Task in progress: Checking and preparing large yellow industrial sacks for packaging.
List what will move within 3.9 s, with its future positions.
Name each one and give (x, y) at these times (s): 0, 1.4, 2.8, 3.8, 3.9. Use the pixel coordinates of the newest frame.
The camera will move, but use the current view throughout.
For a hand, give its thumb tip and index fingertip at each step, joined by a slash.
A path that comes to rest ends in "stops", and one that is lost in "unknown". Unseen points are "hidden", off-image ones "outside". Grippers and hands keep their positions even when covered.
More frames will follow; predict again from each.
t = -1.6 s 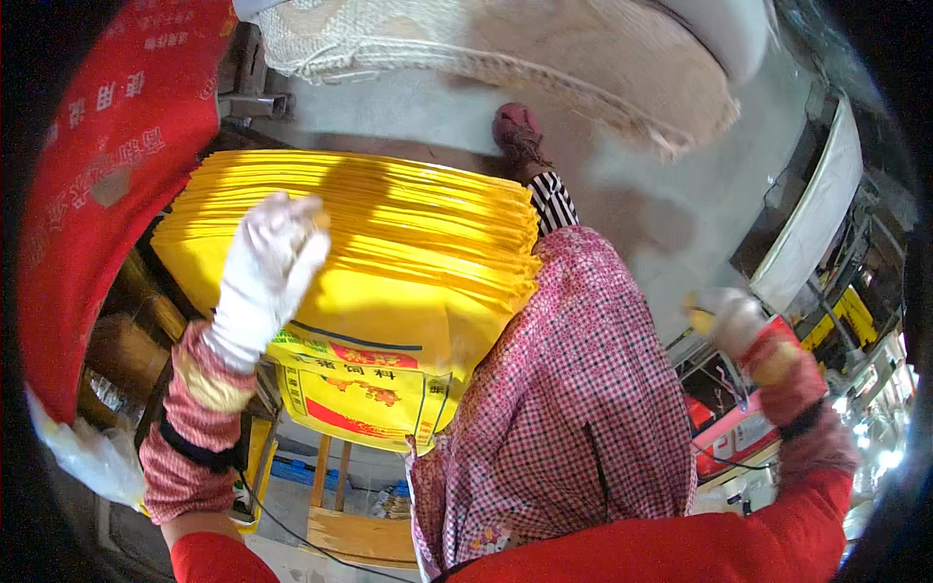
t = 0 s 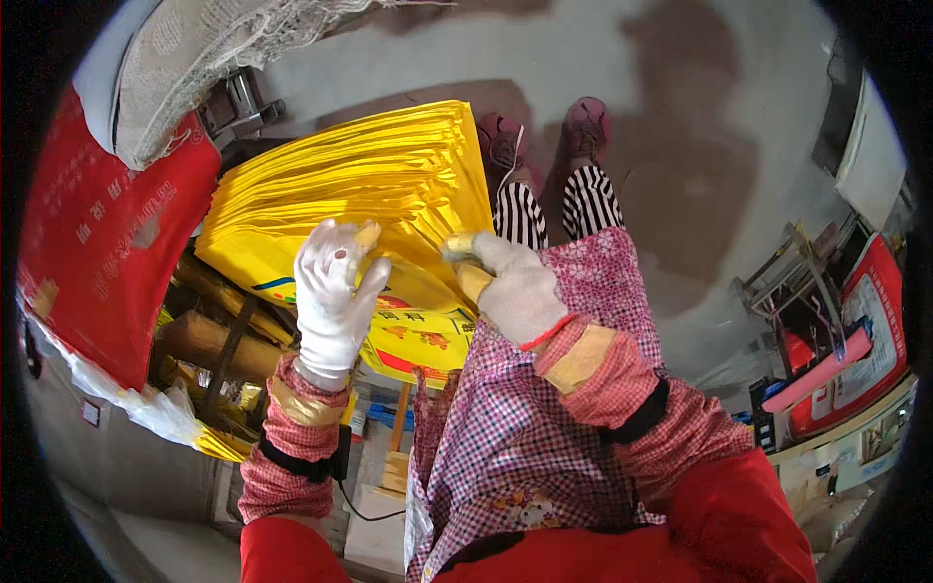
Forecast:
stack of yellow woven sacks: (362, 222) (395, 215) stops
left hand: (374, 264)/(375, 231) (394, 254)/(419, 227) (387, 221)/(392, 206) (372, 229)/(394, 219) (371, 230)/(394, 220)
right hand: (465, 269)/(459, 250) (429, 290)/(431, 256) (441, 305)/(430, 272) (439, 279)/(425, 262) (439, 279)/(425, 262)

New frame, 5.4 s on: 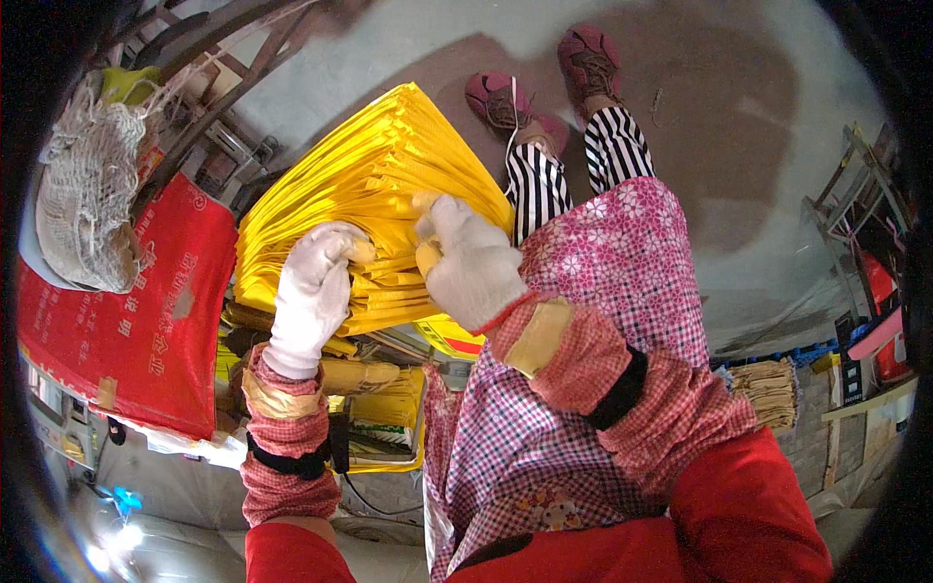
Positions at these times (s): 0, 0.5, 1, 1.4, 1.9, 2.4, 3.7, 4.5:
left hand: (334, 265)/(359, 251) (361, 238)/(398, 211) (358, 261)/(392, 242) (342, 229)/(364, 200) (334, 247)/(341, 215) (347, 262)/(351, 237) (362, 252)/(357, 221) (374, 271)/(384, 249)
right hand: (429, 242)/(427, 201) (427, 267)/(414, 259) (424, 280)/(410, 264) (423, 309)/(400, 269) (414, 276)/(410, 217) (419, 267)/(421, 228) (410, 281)/(407, 271) (426, 253)/(427, 209)

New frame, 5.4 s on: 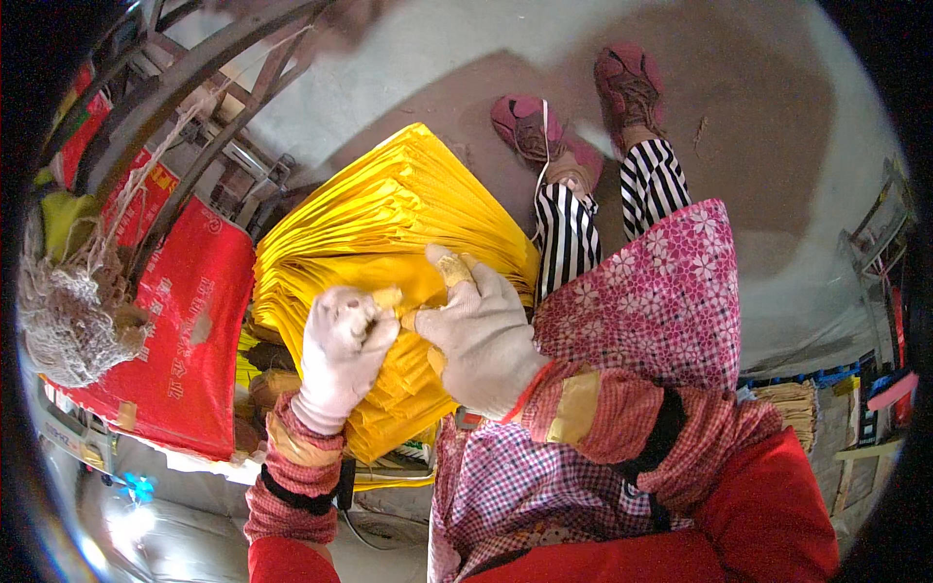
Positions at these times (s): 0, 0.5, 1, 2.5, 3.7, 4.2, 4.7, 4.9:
left hand: (384, 319)/(384, 303) (390, 333)/(391, 316) (370, 273)/(372, 242) (368, 278)/(354, 233) (378, 271)/(370, 226) (374, 286)/(369, 264) (368, 263)/(371, 225) (376, 260)/(394, 230)
right hand: (434, 334)/(425, 319) (436, 329)/(433, 310) (431, 324)/(440, 258) (432, 321)/(428, 309) (425, 307)/(451, 224) (428, 306)/(447, 235) (447, 312)/(439, 299) (442, 304)/(434, 287)

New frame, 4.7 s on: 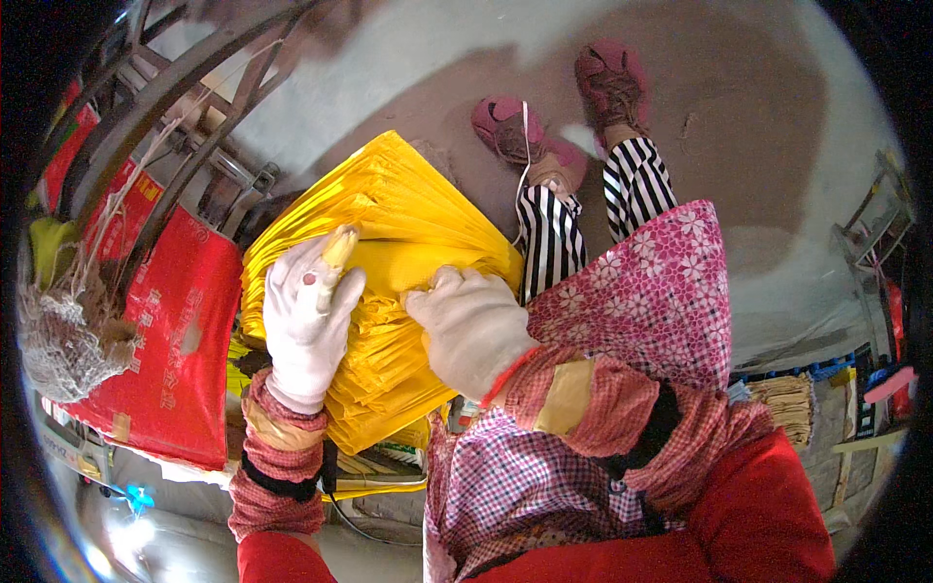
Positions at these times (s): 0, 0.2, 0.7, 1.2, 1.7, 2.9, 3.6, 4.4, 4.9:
left hand: (350, 273)/(350, 236) (358, 270)/(374, 240) (360, 300)/(369, 277) (364, 247)/(364, 213) (363, 283)/(363, 246) (349, 246)/(352, 212) (336, 234)/(342, 203) (353, 251)/(370, 217) (333, 237)/(340, 203)
right hand: (431, 320)/(423, 307) (425, 312)/(417, 295) (418, 303)/(418, 279) (411, 325)/(399, 310) (414, 322)/(403, 280) (405, 308)/(404, 254) (398, 297)/(394, 286) (404, 309)/(403, 249) (411, 288)/(405, 278)

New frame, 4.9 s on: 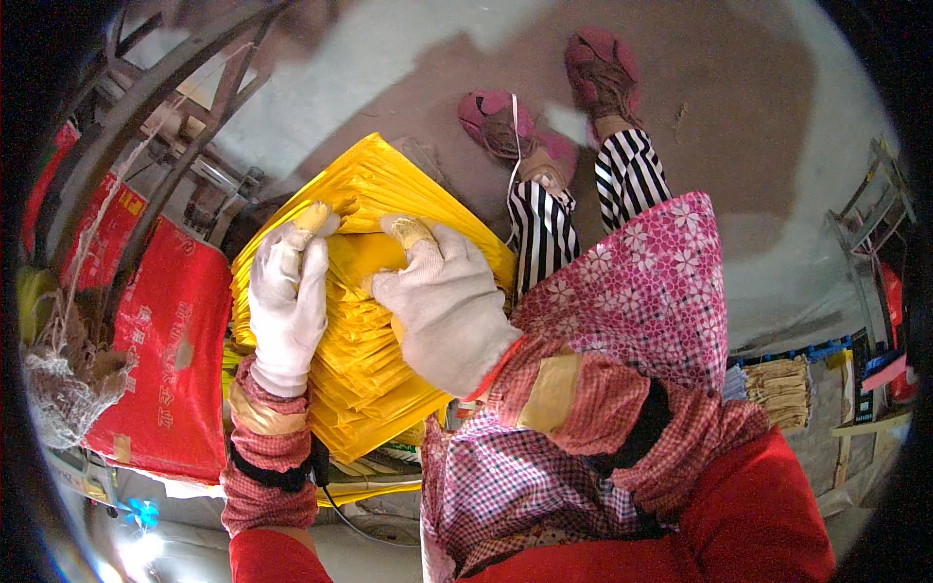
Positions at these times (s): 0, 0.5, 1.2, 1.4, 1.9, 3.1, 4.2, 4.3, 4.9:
left hand: (314, 247)/(320, 212) (314, 263)/(322, 229) (318, 251)/(326, 216) (312, 241)/(321, 208) (313, 229)/(318, 197) (316, 226)/(326, 191) (311, 221)/(322, 188) (309, 215)/(320, 184) (318, 237)/(326, 203)
right hand: (397, 295)/(390, 285) (396, 311)/(378, 287) (394, 315)/(387, 259) (392, 311)/(379, 281) (388, 313)/(377, 280) (392, 287)/(377, 263) (389, 284)/(378, 262) (390, 286)/(378, 258) (396, 261)/(384, 220)

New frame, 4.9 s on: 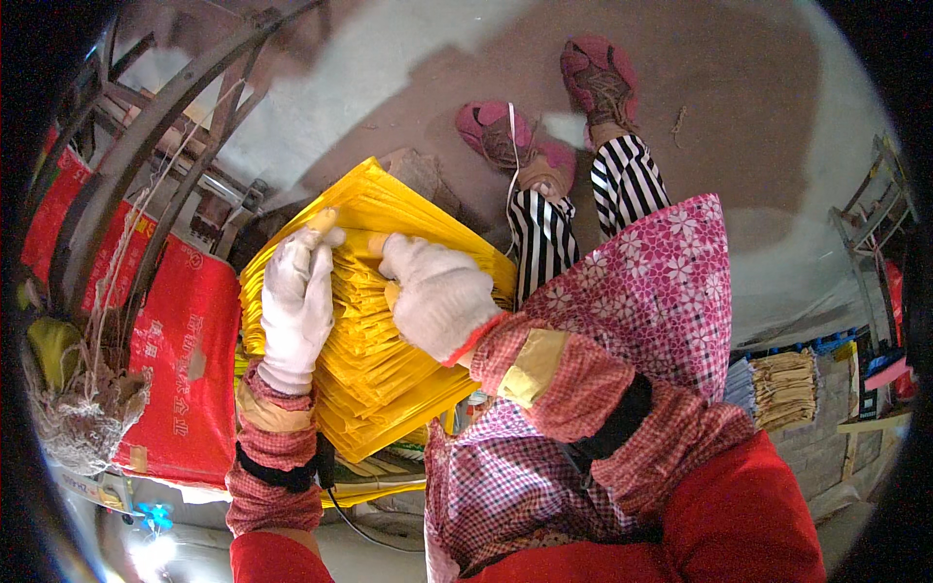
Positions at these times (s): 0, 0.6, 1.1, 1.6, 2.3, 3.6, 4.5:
left hand: (321, 254)/(327, 222) (330, 249)/(340, 218) (331, 221)/(349, 192) (322, 224)/(329, 190) (323, 241)/(342, 212) (358, 286)/(363, 266) (378, 315)/(380, 303)
right hand: (396, 275)/(383, 236) (385, 276)/(383, 265) (382, 278)/(380, 267) (387, 282)/(384, 277) (387, 285)/(380, 276) (425, 248)/(426, 227) (409, 272)/(402, 241)

